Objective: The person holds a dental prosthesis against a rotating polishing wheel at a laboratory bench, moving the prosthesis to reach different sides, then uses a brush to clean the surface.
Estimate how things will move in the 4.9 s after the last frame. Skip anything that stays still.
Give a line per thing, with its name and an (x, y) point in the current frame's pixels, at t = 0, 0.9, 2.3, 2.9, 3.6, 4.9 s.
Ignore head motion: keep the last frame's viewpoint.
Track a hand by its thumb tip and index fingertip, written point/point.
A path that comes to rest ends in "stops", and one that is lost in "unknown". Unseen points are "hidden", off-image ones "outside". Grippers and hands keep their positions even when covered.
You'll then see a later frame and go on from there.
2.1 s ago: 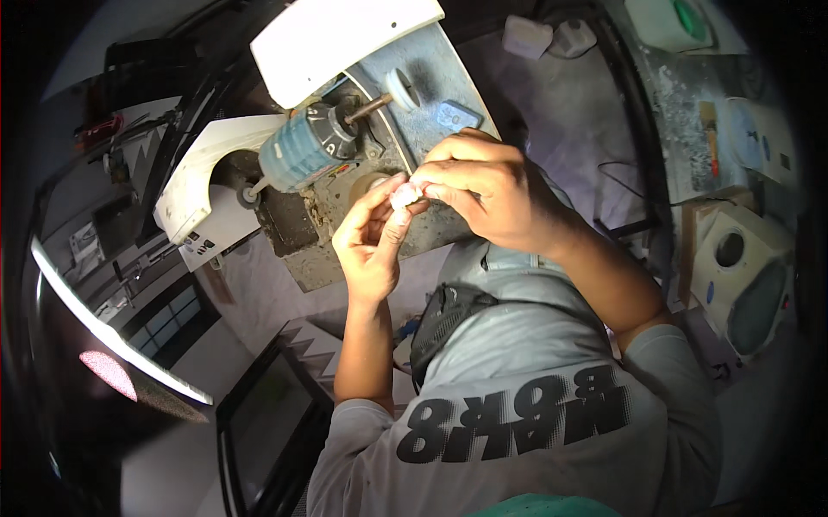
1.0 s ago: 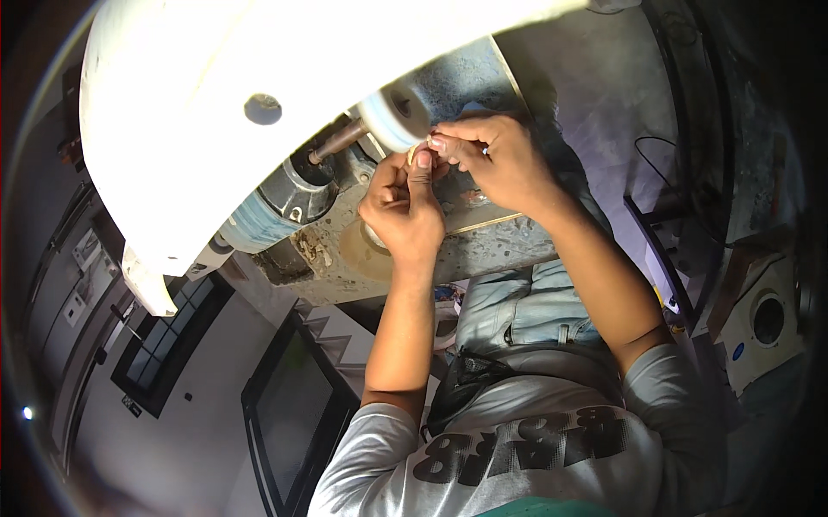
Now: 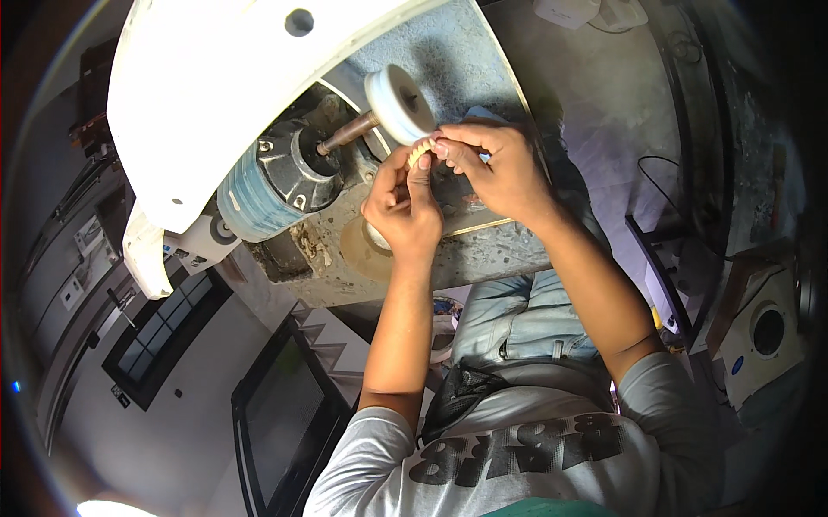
pink denture with teeth: (424, 149) (438, 138) (422, 143) (427, 142) (397, 218) (440, 160)
blue polishing compound block: (483, 115) (483, 115) (483, 115) (478, 121) (471, 130) (491, 122)
left hand: (424, 157)/(419, 146) (425, 148)/(420, 143) (420, 147)/(419, 141) (428, 149)/(426, 141) (390, 230)/(375, 211) (420, 174)/(418, 154)
right hand: (446, 145)/(439, 136) (456, 137)/(448, 123) (446, 141)/(439, 130) (451, 136)/(444, 131) (491, 142)/(487, 108) (468, 177)/(457, 157)

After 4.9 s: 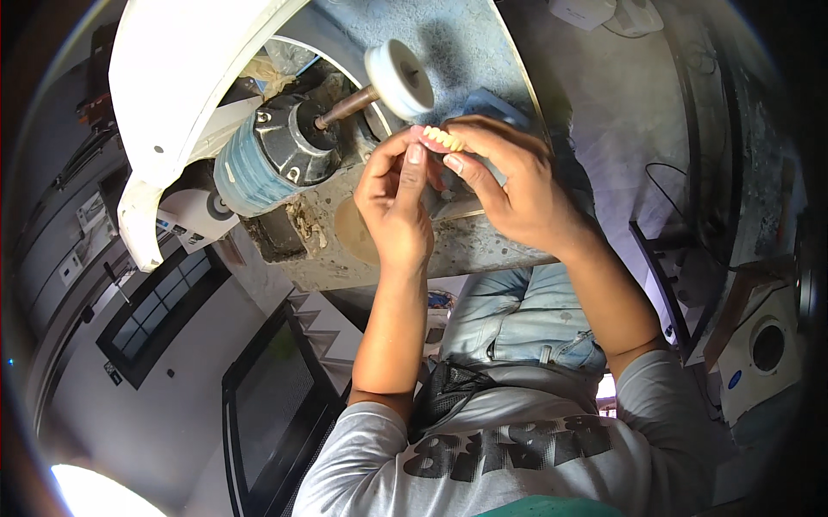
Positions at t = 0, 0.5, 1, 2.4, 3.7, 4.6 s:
pink denture with teeth: (437, 138) (436, 115) (437, 123) (414, 163) (429, 168) (391, 179)
blue polishing compound block: (492, 107) (492, 107) (492, 107) (473, 112) (447, 129) (424, 135)
left hand: (417, 153)/(416, 133) (420, 119)/(431, 114) (422, 123)/(431, 119) (397, 172)/(398, 158) (420, 171)/(412, 159) (375, 178)/(373, 171)
right hand: (464, 155)/(454, 135) (439, 129)/(437, 119) (451, 140)/(444, 128) (480, 131)/(481, 78) (442, 152)/(463, 108) (394, 156)/(447, 122)

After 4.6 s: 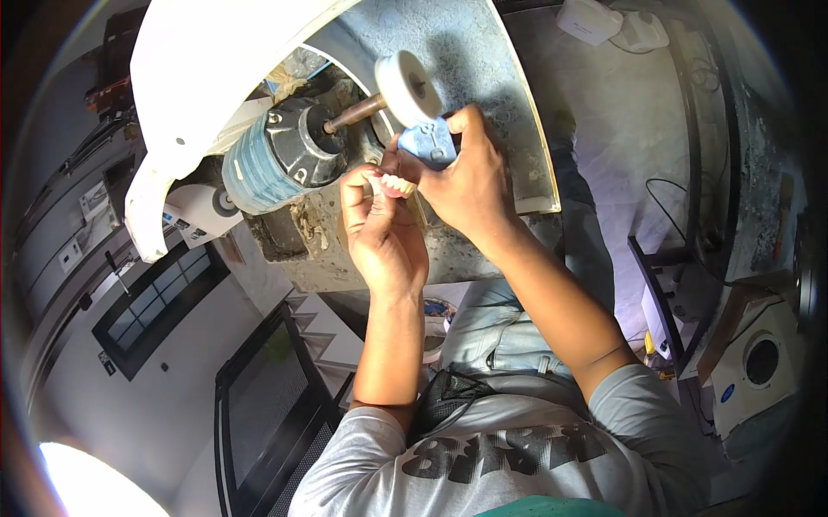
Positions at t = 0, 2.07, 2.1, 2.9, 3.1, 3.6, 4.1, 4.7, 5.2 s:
pink denture with teeth: (395, 185) (442, 209) (450, 198) (451, 116) (468, 103) hidden hidden hidden hidden
blue polishing compound block: (428, 143) (477, 112) stops
left hand: (379, 183)/(377, 177) (423, 212)/(424, 194) (420, 210)/(425, 190) (446, 121)/(455, 115) (448, 104)/(450, 93) (417, 95)/(427, 89) (440, 148)/(445, 140) (432, 217)/(440, 202) unknown
right hand: (398, 162)/(451, 132) (451, 201)/(441, 204) (453, 197)/(444, 194) (461, 111)/(461, 119) (458, 86)/(459, 96) (472, 90)/(474, 96) (441, 36)/(444, 30) (458, 48)/(450, 41) (474, 64)/(472, 56)

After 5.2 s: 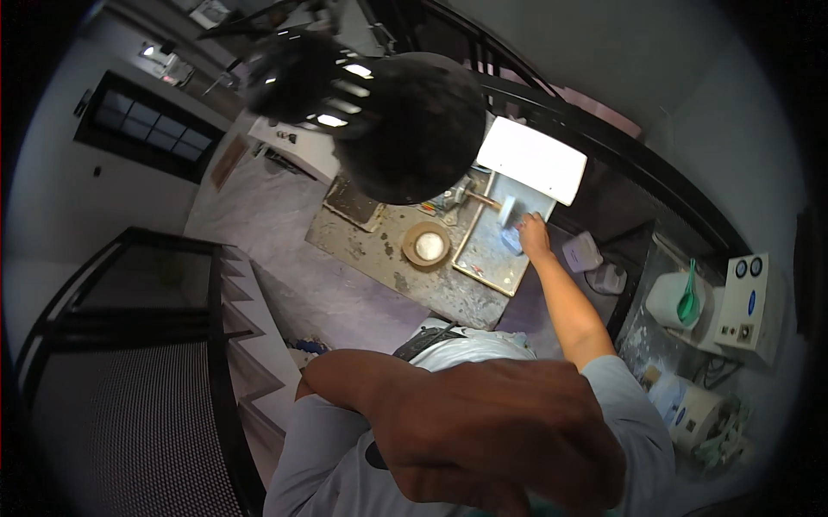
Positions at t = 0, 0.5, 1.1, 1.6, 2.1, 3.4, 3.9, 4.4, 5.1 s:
left hand: outside/(548, 516) (477, 461)/(506, 448) (720, 407)/(733, 374) (634, 482)/(652, 461) outside (442, 501)/(459, 508) (290, 424)/(290, 396) (340, 425)/(356, 401) (418, 492)/(455, 478)
right hand: (522, 225)/(524, 222) (529, 216)/(527, 216) (536, 213)/(535, 214) (523, 215)/(521, 215) (511, 223)/(511, 223) (509, 246)/(517, 246) stops

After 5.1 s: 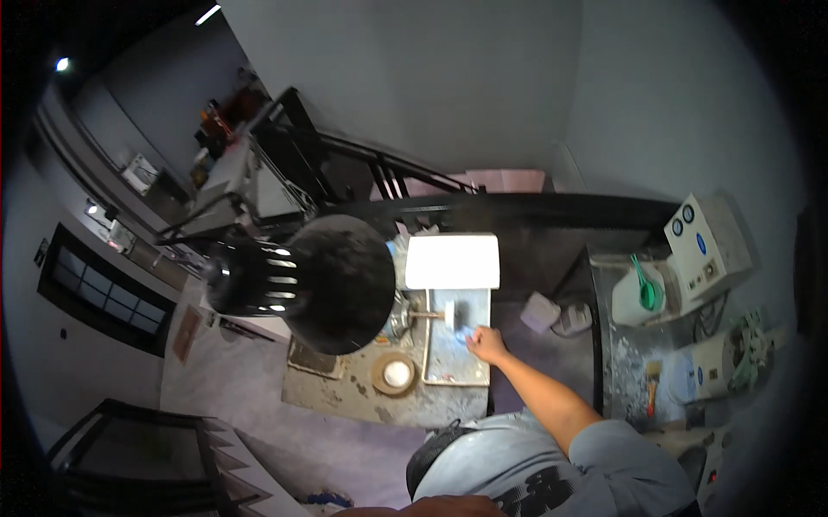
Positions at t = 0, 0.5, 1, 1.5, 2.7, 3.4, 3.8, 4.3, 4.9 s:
pink denture with teeth: (467, 338) (468, 337) (473, 337) (471, 336) (451, 349) (460, 341) (457, 341) stops
left hand: outside outside outside outside (449, 350)/(449, 347) (450, 341)/(454, 337) stops
right hand: (466, 340)/(478, 342) (470, 344)/(477, 343) (468, 342)/(478, 341) (467, 342)/(478, 333) (454, 347)/(452, 347) (463, 331)/(459, 335) stops

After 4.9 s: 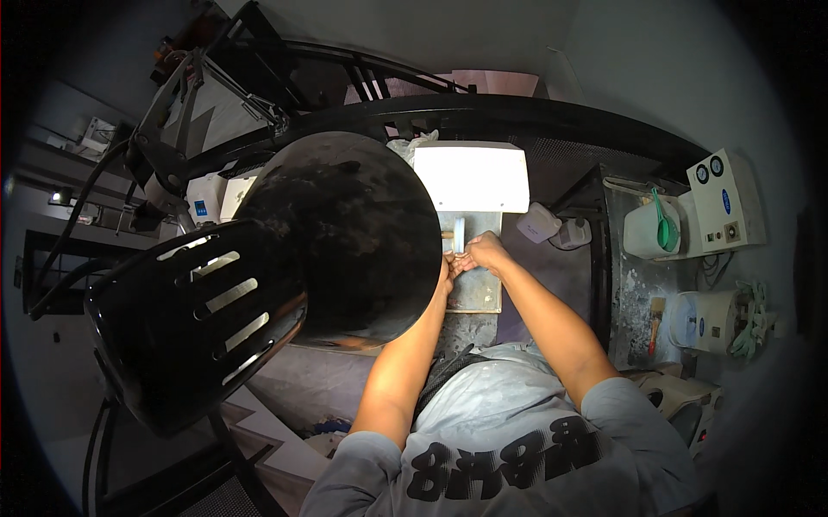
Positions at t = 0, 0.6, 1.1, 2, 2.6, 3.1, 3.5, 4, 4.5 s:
left hand: (452, 255)/(459, 253) (459, 259)/(460, 257) (446, 250)/(452, 249) (445, 245)/(451, 250) (444, 246)/(449, 249) (444, 241)/(450, 248) (450, 240)/(454, 246) (449, 241)/(454, 243) (455, 230)/(456, 227)
right hand: (468, 248)/(467, 252) (477, 253)/(470, 251) (467, 250)/(463, 252) (457, 258)/(452, 258) (459, 259)/(453, 259) (457, 258)/(452, 257) (462, 257)/(459, 255) (465, 259)/(461, 251) (460, 241)/(455, 230)

